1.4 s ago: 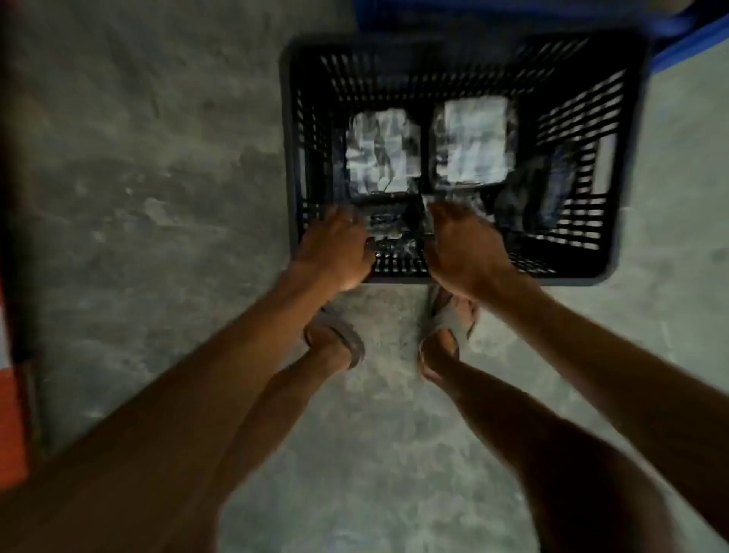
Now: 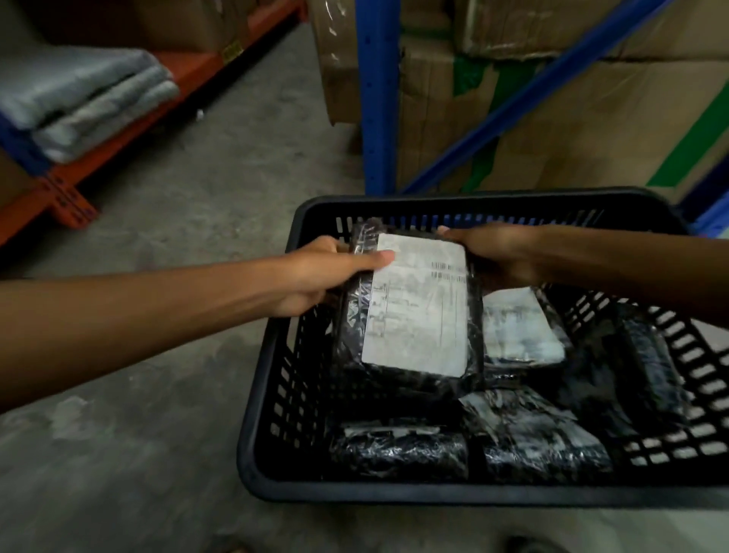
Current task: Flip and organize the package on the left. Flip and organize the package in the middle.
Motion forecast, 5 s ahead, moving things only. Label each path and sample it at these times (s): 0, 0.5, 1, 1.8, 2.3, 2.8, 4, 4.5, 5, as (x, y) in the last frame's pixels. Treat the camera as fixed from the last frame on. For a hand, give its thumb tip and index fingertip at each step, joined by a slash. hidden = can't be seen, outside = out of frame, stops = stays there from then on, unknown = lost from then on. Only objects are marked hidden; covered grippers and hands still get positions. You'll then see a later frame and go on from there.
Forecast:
black wrapped package with white label: (408, 308) (386, 337) (383, 333) (387, 379) (387, 379) hidden hidden hidden hidden
black wrapped package with QR code label: (399, 448) (399, 448) (399, 448) (397, 436) (426, 304) (379, 329) (378, 362) stops
black wrapped package with barcode label: (519, 328) (519, 328) (519, 328) (519, 328) (519, 328) (519, 328) (506, 303) (433, 321) (381, 310)
right hand: (434, 232)/(429, 262) (383, 313)/(410, 298) (381, 317)/(413, 302) (420, 459)/(411, 428) (459, 228)/(452, 266) (382, 333)/(405, 298) (551, 322)/(522, 282) (452, 255)/(445, 281) (391, 276)/(400, 283)

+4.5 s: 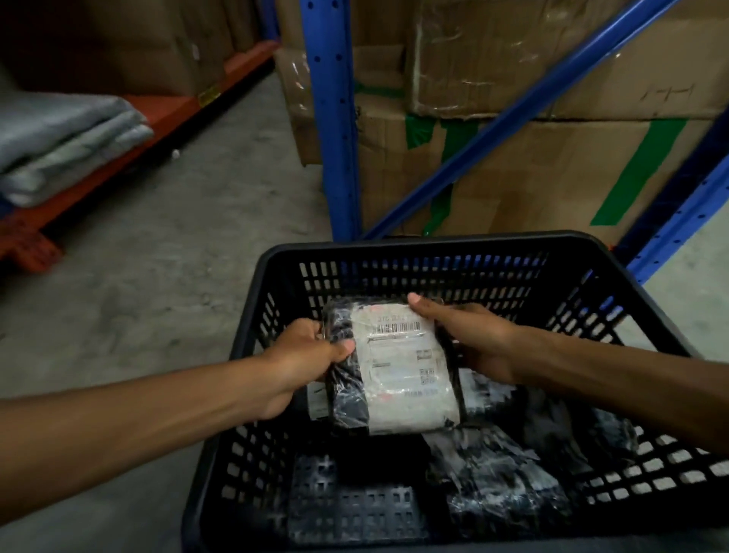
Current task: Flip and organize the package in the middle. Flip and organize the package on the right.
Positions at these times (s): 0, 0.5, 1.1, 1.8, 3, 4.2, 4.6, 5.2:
black wrapped package with barcode label: (393, 365) (345, 352) (339, 352) stops
black package with overhanging white label: (487, 397) (487, 397) (458, 368) (519, 327) (505, 390) stops
black package with crumpled smudged label: (496, 479) (496, 479) (496, 479) (496, 479) (474, 465) (461, 365) (453, 357) (458, 359)
dark plastic-wrapped package: (581, 431) (581, 431) (581, 431) (581, 431) (581, 431) (581, 431) (581, 431) (588, 409)
left hand: (352, 344)/(355, 341) (323, 365)/(314, 300) (446, 423)/(441, 356) (461, 284)/(466, 300) (478, 513)/(432, 430) (449, 361)/(432, 350) (440, 356)/(410, 335) (587, 490)/(577, 469)
right hand: (408, 301)/(404, 324) (355, 318)/(366, 323) (500, 382)/(484, 350) (536, 279)/(519, 284) (505, 491)/(484, 450) (473, 357)/(506, 328) (464, 349)/(499, 312) (598, 433)/(549, 395)

